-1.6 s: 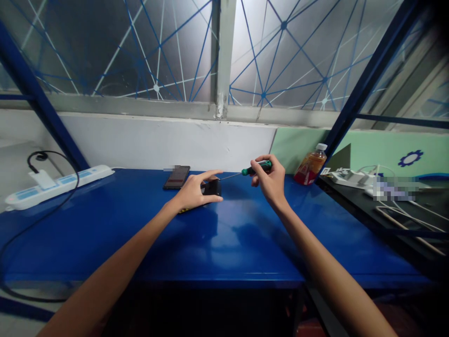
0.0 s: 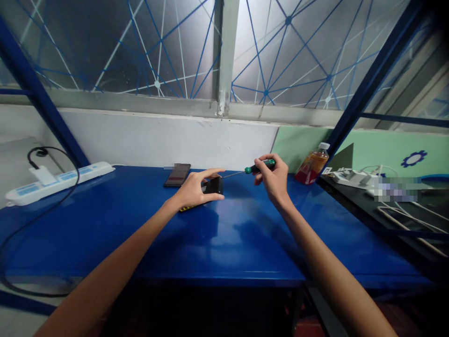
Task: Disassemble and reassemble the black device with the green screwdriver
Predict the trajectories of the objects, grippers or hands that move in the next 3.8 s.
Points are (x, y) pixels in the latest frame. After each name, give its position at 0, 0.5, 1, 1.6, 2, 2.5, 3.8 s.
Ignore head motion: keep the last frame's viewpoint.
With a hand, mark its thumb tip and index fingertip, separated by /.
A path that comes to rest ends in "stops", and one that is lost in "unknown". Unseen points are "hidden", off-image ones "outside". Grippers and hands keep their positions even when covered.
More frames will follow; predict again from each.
green and black screwdriver: (251, 169) (252, 170) (252, 169) (252, 172) (252, 171) (252, 170) (247, 191)
left hand: (223, 197)/(227, 170) (224, 198)/(227, 171) (224, 200)/(226, 172) (224, 202)/(227, 174) (224, 203)/(228, 174) (223, 203)/(228, 174) (222, 213)/(229, 186)
right hand: (256, 159)/(260, 161) (255, 161)/(260, 164) (253, 162)/(261, 157) (254, 171)/(255, 161) (255, 168)/(257, 160) (256, 168)/(257, 161) (247, 185)/(254, 196)

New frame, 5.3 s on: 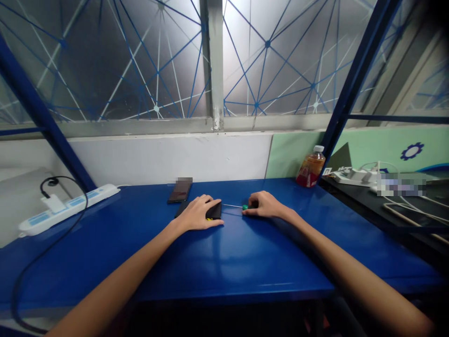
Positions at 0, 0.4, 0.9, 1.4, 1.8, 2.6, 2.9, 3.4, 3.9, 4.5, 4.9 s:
green and black screwdriver: (246, 208) (247, 205) (247, 205) (246, 204) (246, 204) (246, 204) (247, 204) (249, 202) (251, 198) (252, 206) (247, 211)
left hand: (223, 223)/(223, 201) (224, 223)/(223, 201) (224, 224)/(222, 201) (224, 224)/(222, 201) (223, 224)/(222, 201) (223, 224)/(222, 201) (223, 224)/(222, 201) (227, 226)/(227, 204) (230, 230)/(230, 204) (223, 225)/(224, 199) (224, 225)/(224, 201)
right hand: (244, 212)/(251, 210) (241, 203)/(252, 210) (242, 207)/(250, 207) (242, 210)/(248, 206) (243, 211)/(248, 205) (241, 208)/(246, 205) (243, 211)/(248, 206) (246, 209)/(251, 203) (248, 205)/(253, 200) (244, 208)/(260, 211) (239, 213)/(257, 217)

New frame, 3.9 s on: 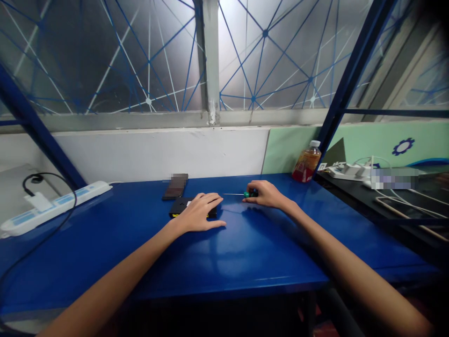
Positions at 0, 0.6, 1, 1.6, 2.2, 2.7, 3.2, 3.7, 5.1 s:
green and black screwdriver: (248, 194) (248, 202) (243, 207) stops
left hand: (226, 226)/(226, 200) (219, 221)/(220, 195) (220, 221)/(220, 197) (221, 220)/(220, 197) (221, 216)/(218, 195) (221, 217)/(218, 195) (221, 216)/(218, 195) (219, 217)/(222, 200) (217, 215)/(220, 212)
right hand: (244, 200)/(249, 196) (240, 204)/(256, 207) (235, 209)/(253, 212) (234, 211)/(251, 214) (239, 219)/(244, 210) (240, 217)/(246, 211) (239, 217)/(248, 212) (239, 211)/(250, 213) (240, 218)/(246, 211)

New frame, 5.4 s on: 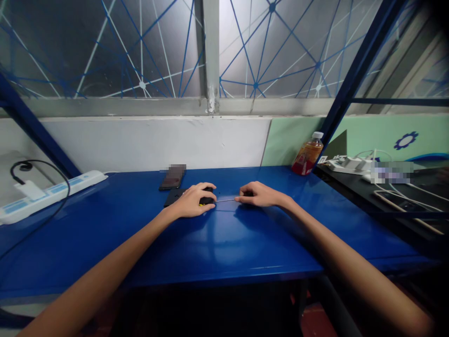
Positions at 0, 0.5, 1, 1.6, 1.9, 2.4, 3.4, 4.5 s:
black device with yellow ports: (190, 198) (190, 198) (187, 200) (193, 199) (201, 198) (199, 202) (191, 210) (198, 207)
green and black screwdriver: (241, 198) (241, 198) (246, 192) (251, 186) (251, 185) (251, 186) (249, 190) (247, 188)
left hand: (214, 205)/(216, 204) (214, 206)/(216, 204) (219, 195)/(220, 197) (211, 205)/(212, 186) (220, 205)/(219, 189) (214, 206)/(215, 191) (209, 190)/(211, 188) (205, 183)/(206, 195)
right hand: (235, 201)/(246, 204) (235, 201)/(247, 204) (240, 192)/(254, 196) (245, 186)/(262, 189) (245, 186)/(262, 190) (245, 187)/(261, 191) (243, 190)/(258, 194) (242, 187)/(257, 194)

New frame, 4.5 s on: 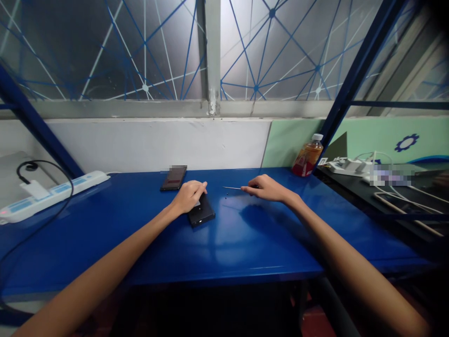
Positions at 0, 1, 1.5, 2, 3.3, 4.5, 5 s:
black device with yellow ports: (199, 208) (195, 203) stops
green and black screwdriver: (248, 189) (244, 198) stops
left hand: (206, 183)/(207, 195) (209, 186)/(204, 199) (221, 217)/(218, 196) stops
right hand: (242, 188)/(257, 195) (238, 198)/(253, 204) (236, 195)/(247, 203) (236, 206)/(241, 197) (237, 201)/(246, 199) (238, 195)/(249, 201) (237, 195)/(243, 198)

